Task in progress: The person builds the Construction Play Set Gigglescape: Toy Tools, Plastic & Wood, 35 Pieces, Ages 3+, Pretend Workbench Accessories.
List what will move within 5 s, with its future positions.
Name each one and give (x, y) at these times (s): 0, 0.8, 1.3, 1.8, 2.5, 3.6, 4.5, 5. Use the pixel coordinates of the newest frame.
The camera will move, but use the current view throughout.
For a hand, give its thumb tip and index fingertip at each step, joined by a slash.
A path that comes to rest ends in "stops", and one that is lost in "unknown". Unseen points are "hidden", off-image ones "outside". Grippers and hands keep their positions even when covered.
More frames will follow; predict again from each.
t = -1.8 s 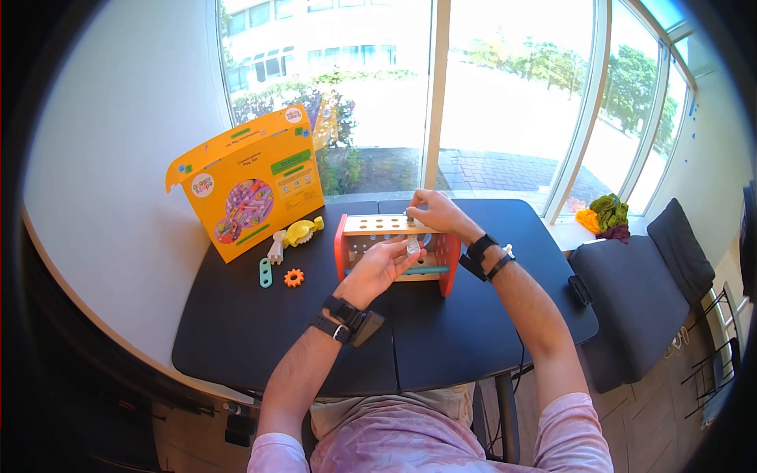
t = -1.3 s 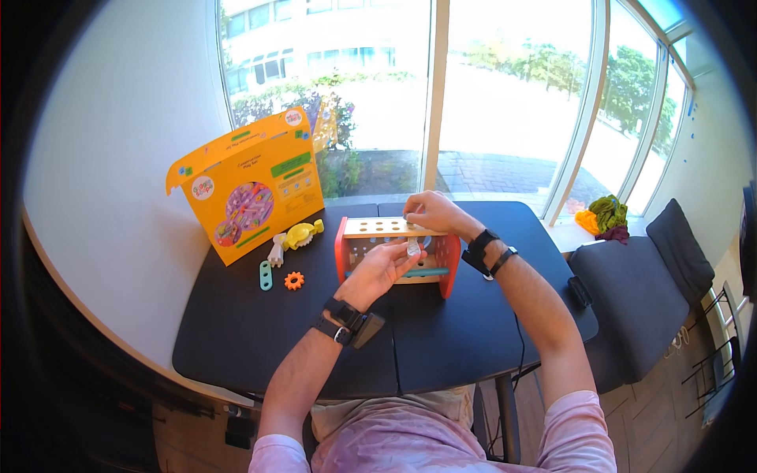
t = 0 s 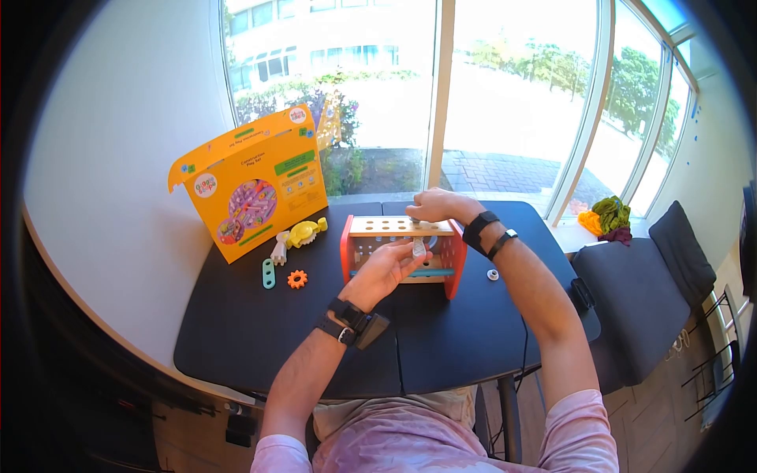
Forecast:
white toy wrench: (419, 247) (419, 247) (420, 248) (419, 247) (418, 249) (350, 227) (385, 252) (501, 202)
left hand: (411, 243)/(421, 240) (411, 242)/(421, 240) (411, 243)/(421, 240) (411, 243)/(421, 240) (412, 245)/(422, 242) (345, 244)/(353, 245) (385, 268)/(391, 256) (357, 260)/(353, 234)
right hand: (409, 213)/(421, 211) (407, 215)/(420, 214) (407, 215)/(420, 216) (408, 215)/(420, 217) (411, 217)/(421, 219) (446, 221)/(461, 241) (394, 287)/(389, 263) (508, 222)/(510, 217)

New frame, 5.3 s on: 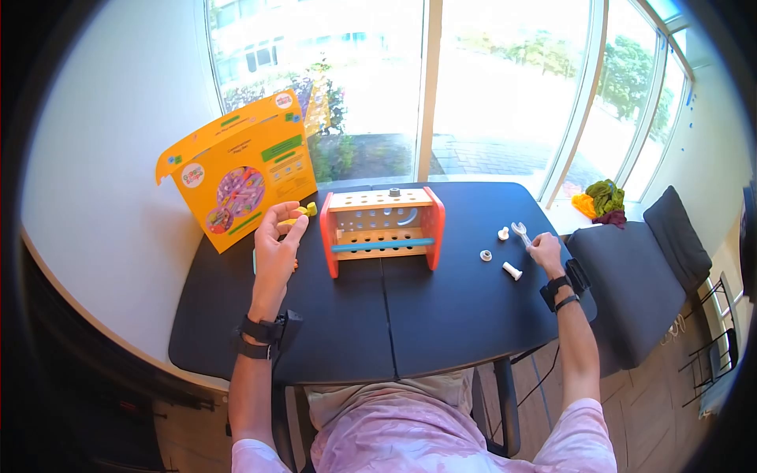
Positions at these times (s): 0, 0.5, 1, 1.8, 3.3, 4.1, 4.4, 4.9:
gray toy bolt: (395, 192) (395, 192) (395, 195) (404, 245) stops
orange gear: (286, 264) (286, 264) (286, 264) (286, 264) (286, 264) (286, 264) (287, 264) (338, 262)
long white toy bolt: (512, 271) (512, 271) (512, 271) (512, 271) hidden (505, 275) (495, 276) (440, 271)
left hand: (303, 217)/(298, 206) (325, 208)/(329, 218) (324, 243)/(326, 229) (335, 276)/(334, 262) (292, 265)/(277, 247) (265, 268)/(252, 262) (290, 271)/(280, 260) (329, 262)/(330, 253)
right hand: (528, 247)/(533, 249) (455, 197)/(449, 214) (438, 219)/(432, 220) (434, 261)/(437, 240) (477, 250)/(478, 235) (507, 284)/(514, 272) (496, 284)/(504, 275) (446, 285)/(441, 278)

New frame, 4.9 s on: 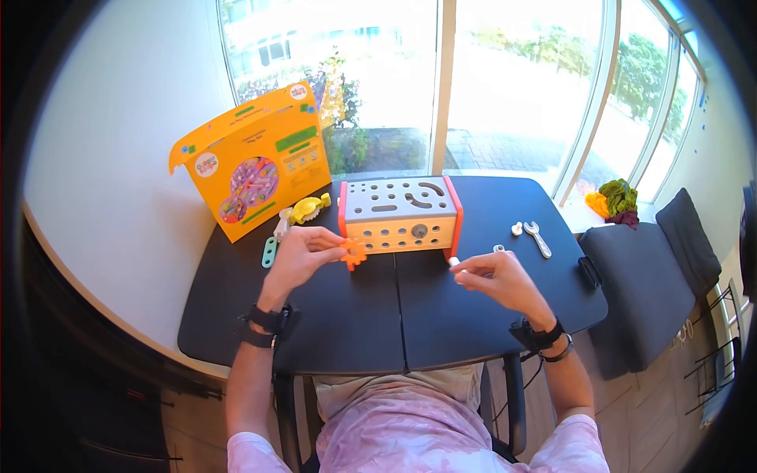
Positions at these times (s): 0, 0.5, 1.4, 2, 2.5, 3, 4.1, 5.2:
orange gear: (352, 251) (380, 234) stops
long white toy bolt: (454, 263) (396, 252) (385, 243) stops
left hand: (343, 252)/(344, 243) (369, 237)/(368, 229) (373, 235)/(371, 226) (364, 218)/(369, 200) (364, 218)/(370, 202) (364, 219)/(368, 204) (364, 221)/(367, 202) (276, 249)/(259, 226)
right hand: (460, 278)/(455, 270) (405, 262)/(401, 259) (394, 244)/(393, 245) (391, 241)/(394, 244) (393, 245)/(399, 234) (431, 273)/(434, 274) (535, 260)/(540, 252) (534, 258)/(545, 256)

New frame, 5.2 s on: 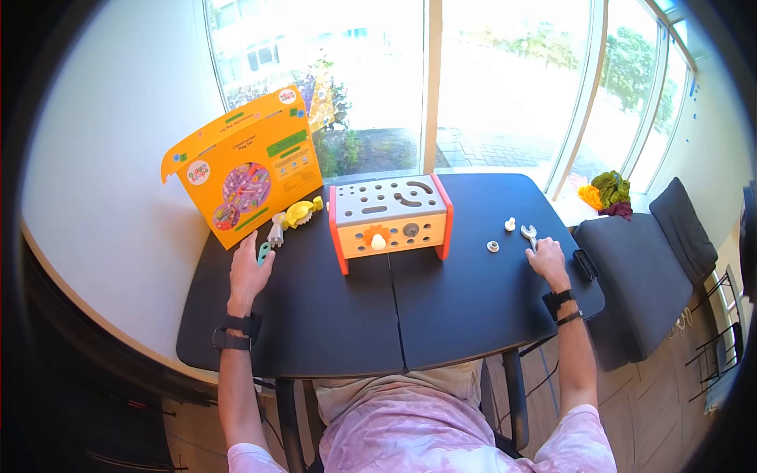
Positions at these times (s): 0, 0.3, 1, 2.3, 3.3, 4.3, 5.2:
short white toy bolt: (510, 225) (510, 225) (510, 225) (431, 190) stops
left hand: (270, 254)/(253, 232) (278, 253)/(260, 229) (280, 252)/(262, 227) (355, 202)/(353, 188) (357, 207)/(359, 192) (357, 208)/(359, 192) unknown
right hand: (528, 252)/(540, 250) (530, 256)/(537, 256) (533, 257)/(535, 255) (434, 191)/(430, 184) (434, 195)/(434, 196) (428, 198)/(438, 196) (440, 199)/(432, 188)

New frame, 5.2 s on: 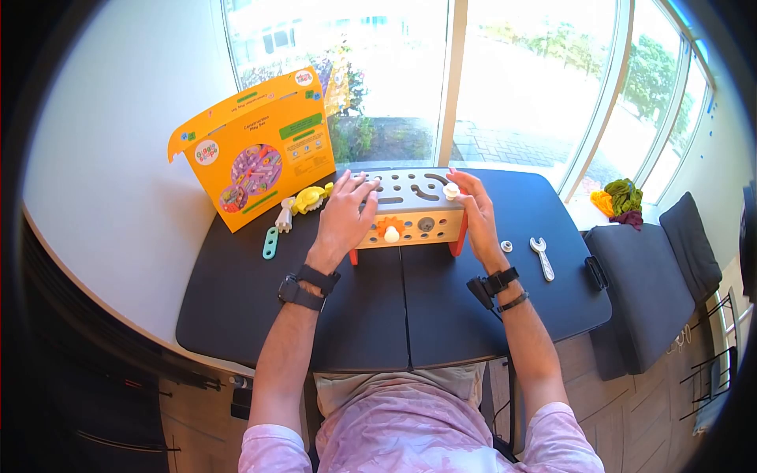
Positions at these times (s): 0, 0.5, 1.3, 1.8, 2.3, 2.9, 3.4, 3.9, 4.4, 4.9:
wooden toy workbench with red ends: (407, 210) (407, 210) (407, 210) (407, 210) (407, 210) (407, 210) (407, 210) (407, 210) (402, 201) (394, 193)
gray toy bolt: (426, 223) (426, 223) (426, 223) (426, 223) (426, 223) (426, 223) (426, 223) (426, 223) (435, 205) (432, 190)
orange gear: (390, 228) (390, 228) (390, 228) (390, 228) (390, 228) (390, 228) (390, 228) (390, 228) (405, 218) (411, 205)
long white toy bolt: (392, 234) (392, 234) (392, 234) (392, 234) (392, 234) (392, 234) (392, 234) (392, 234) (410, 222) (417, 208)
short white toy bolt: (451, 190) (451, 191) (450, 191) (451, 190) (451, 190) (451, 190) (451, 190) (451, 190) (449, 171) (438, 156)
yellow toy saw with white arm: (307, 200) (307, 200) (307, 200) (308, 199) (308, 167) (356, 154) (357, 158) (357, 158) (367, 154) (372, 151)
right hand: (459, 195)/(451, 183) (454, 195)/(451, 188) (455, 196)/(454, 185) (457, 213)/(460, 181) (457, 213)/(458, 183) (457, 214)/(459, 184) (456, 214)/(459, 184) (455, 213)/(458, 183) (462, 202)/(460, 198) (452, 181)/(451, 179)

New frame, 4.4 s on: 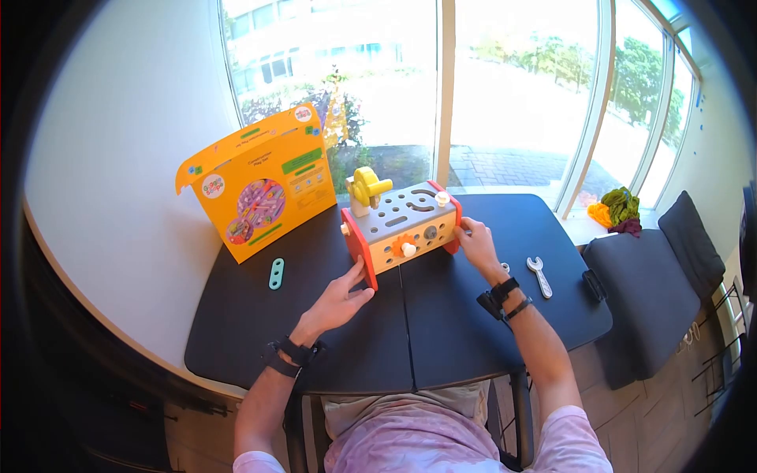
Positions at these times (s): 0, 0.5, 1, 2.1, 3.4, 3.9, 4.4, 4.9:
gray toy bolt: (431, 232) (428, 218) (430, 222) hidden hidden hidden hidden (428, 213)
orange gear: (403, 246) (409, 233) (412, 236) (409, 230) stops
long white toy bolt: (408, 250) (415, 235) (418, 241) (416, 232) stops
short white toy bolt: (442, 199) (432, 185) (434, 187) (430, 181) stops
teal three-hole strip: (276, 273) (276, 273) (276, 273) (339, 229) (381, 217) stops
left hand: (370, 293)/(362, 254) (381, 288)/(370, 253) (386, 293)/(375, 259) (331, 241)/(327, 228) (362, 226)/(363, 206) (361, 226)/(362, 207) (363, 227)/(363, 208) (347, 231)/(342, 207)
right hand: (457, 227)/(455, 224) (447, 208)/(446, 206) (449, 209)/(446, 206) (427, 220)/(425, 211) (403, 223)/(401, 212) (403, 222)/(401, 212) (404, 223)/(402, 214) (440, 209)/(438, 195)

